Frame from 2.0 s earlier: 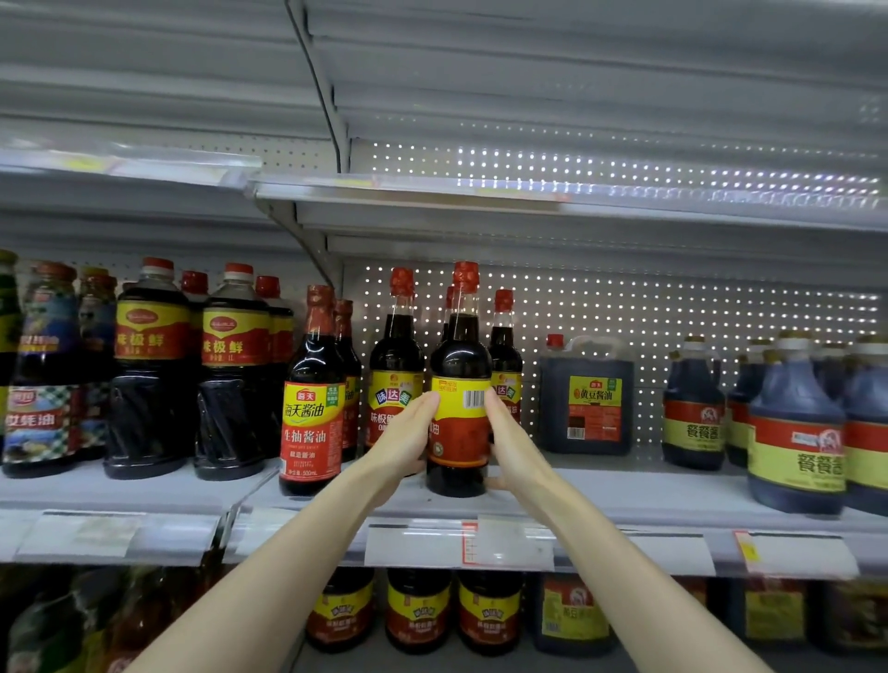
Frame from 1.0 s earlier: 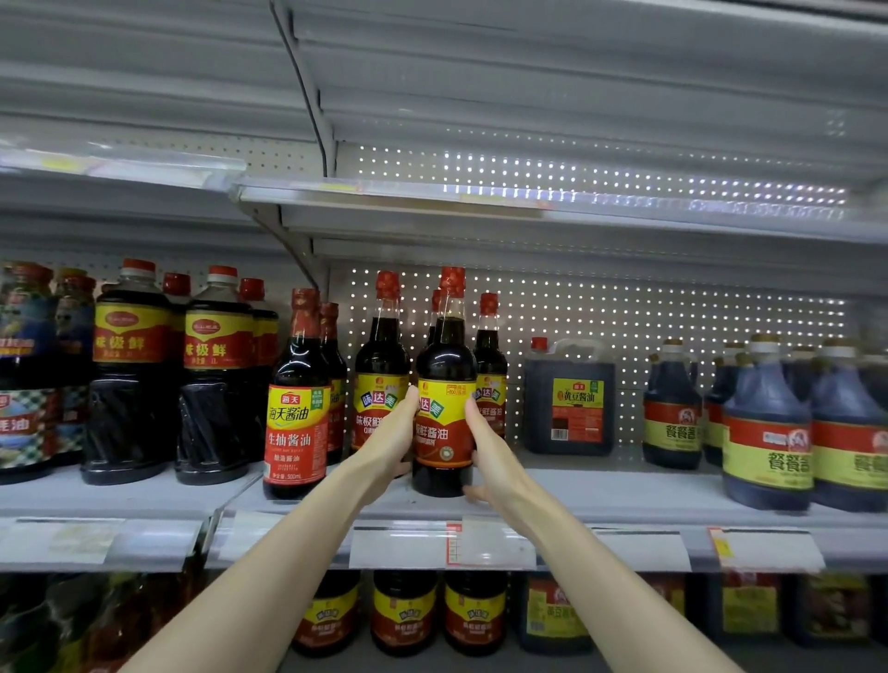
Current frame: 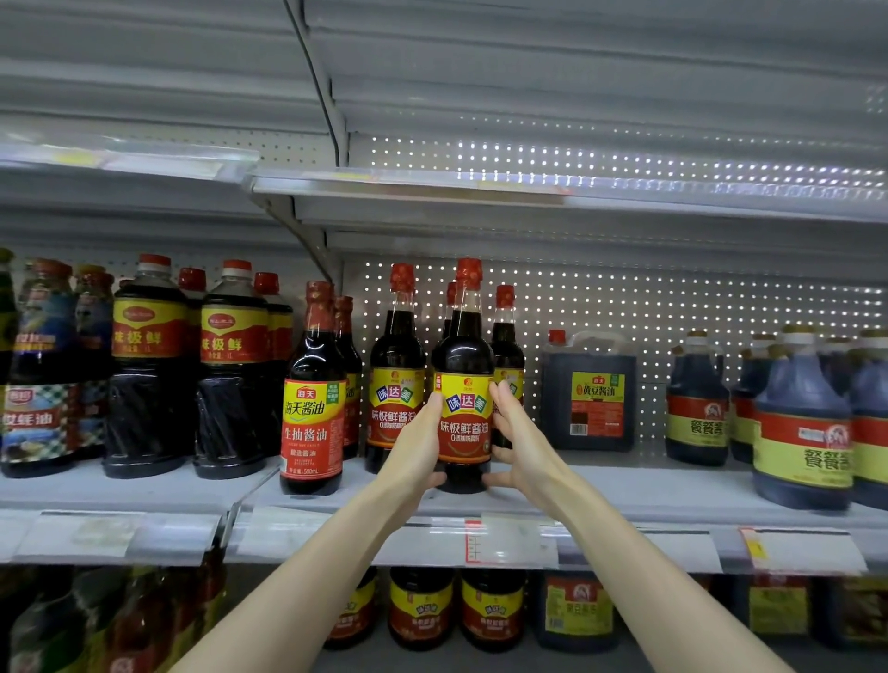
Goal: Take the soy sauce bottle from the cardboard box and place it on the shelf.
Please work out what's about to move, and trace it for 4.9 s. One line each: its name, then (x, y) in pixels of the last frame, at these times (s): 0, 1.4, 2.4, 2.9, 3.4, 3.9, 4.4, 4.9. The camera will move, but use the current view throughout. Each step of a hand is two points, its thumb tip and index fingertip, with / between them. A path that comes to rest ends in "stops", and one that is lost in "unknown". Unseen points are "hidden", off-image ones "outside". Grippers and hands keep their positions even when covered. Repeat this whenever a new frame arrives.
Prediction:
red-capped soy sauce bottle with yellow and red label: (463, 390) (461, 386) (461, 382) (458, 370) stops
left hand: (439, 391)/(448, 396) (439, 386)/(447, 393) (442, 383)/(447, 393) (477, 393)/(475, 384) (689, 615)/(665, 582) outside outside outside
right hand: (495, 382)/(478, 390) (489, 380)/(474, 392) (487, 380)/(476, 394) (514, 388)/(517, 375) (716, 570)/(697, 545) outside outside outside

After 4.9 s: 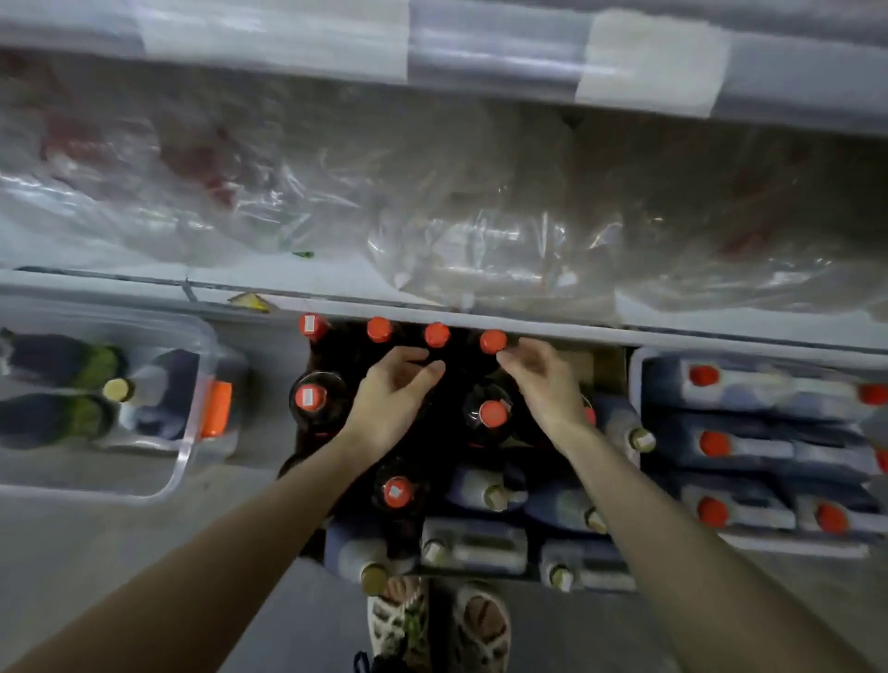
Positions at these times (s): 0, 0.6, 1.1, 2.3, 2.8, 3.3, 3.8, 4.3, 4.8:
red-capped soy sauce bottle with yellow and red label: (486, 361) (482, 361) (571, 361) hidden hidden hidden hidden hidden hidden
left hand: (439, 360)/(433, 353) (434, 350)/(431, 344) (488, 349)/(475, 328) unknown
right hand: (496, 353)/(506, 340) (478, 354)/(486, 341) (559, 306)/(579, 280) unknown

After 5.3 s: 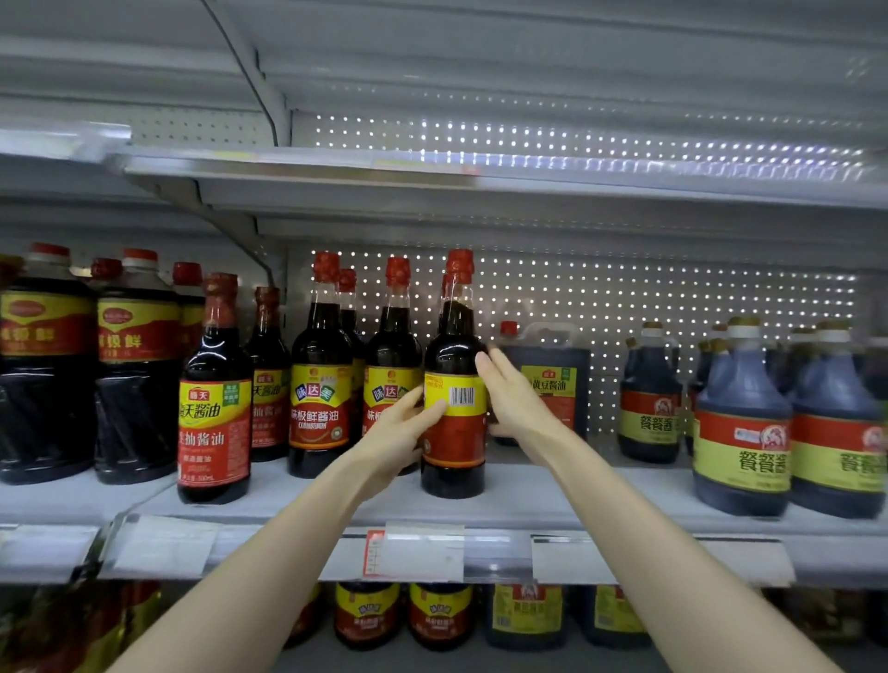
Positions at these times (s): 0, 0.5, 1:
left hand: (450, 401)/(450, 383) (446, 391)/(448, 372) (433, 381)/(442, 376)
right hand: (475, 347)/(480, 338) (472, 377)/(476, 364) (480, 376)/(484, 367)

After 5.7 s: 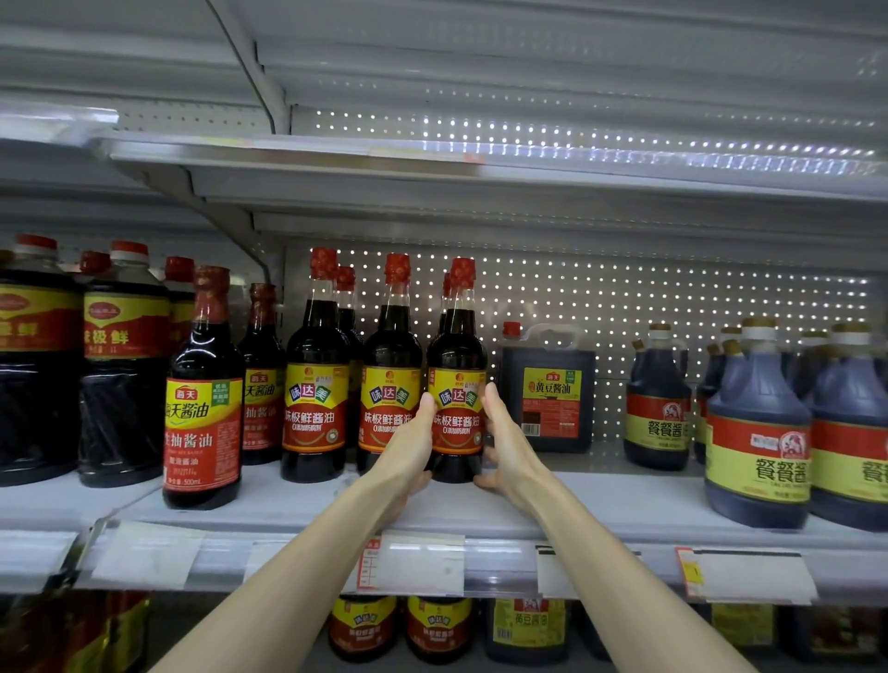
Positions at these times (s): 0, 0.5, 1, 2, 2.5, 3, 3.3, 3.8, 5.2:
left hand: (432, 393)/(438, 400) (432, 394)/(440, 400) (430, 381)/(442, 390) outside outside outside outside outside outside/(502, 661)

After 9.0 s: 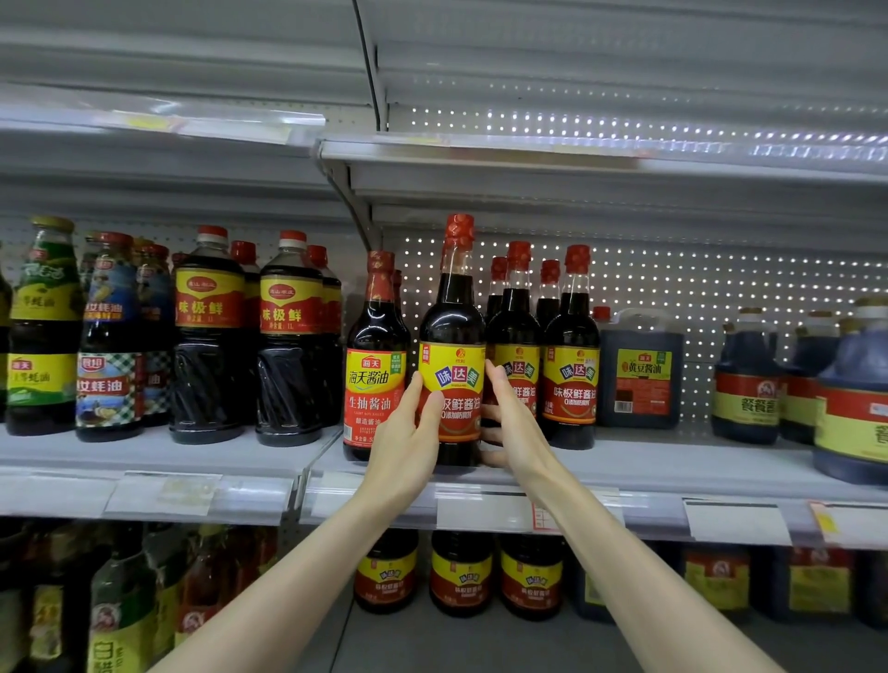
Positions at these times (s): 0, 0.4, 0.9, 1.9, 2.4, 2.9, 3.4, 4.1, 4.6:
left hand: (439, 386)/(425, 357) (437, 385)/(425, 357) (434, 386)/(422, 358) (432, 388)/(425, 361) (431, 397)/(418, 371) (527, 519)/(504, 481) outside outside outside
right hand: (489, 363)/(471, 361) (492, 364)/(477, 364) (492, 363)/(476, 361) (492, 366)/(477, 362) (486, 370)/(484, 360) (591, 490)/(579, 458) outside outside outside

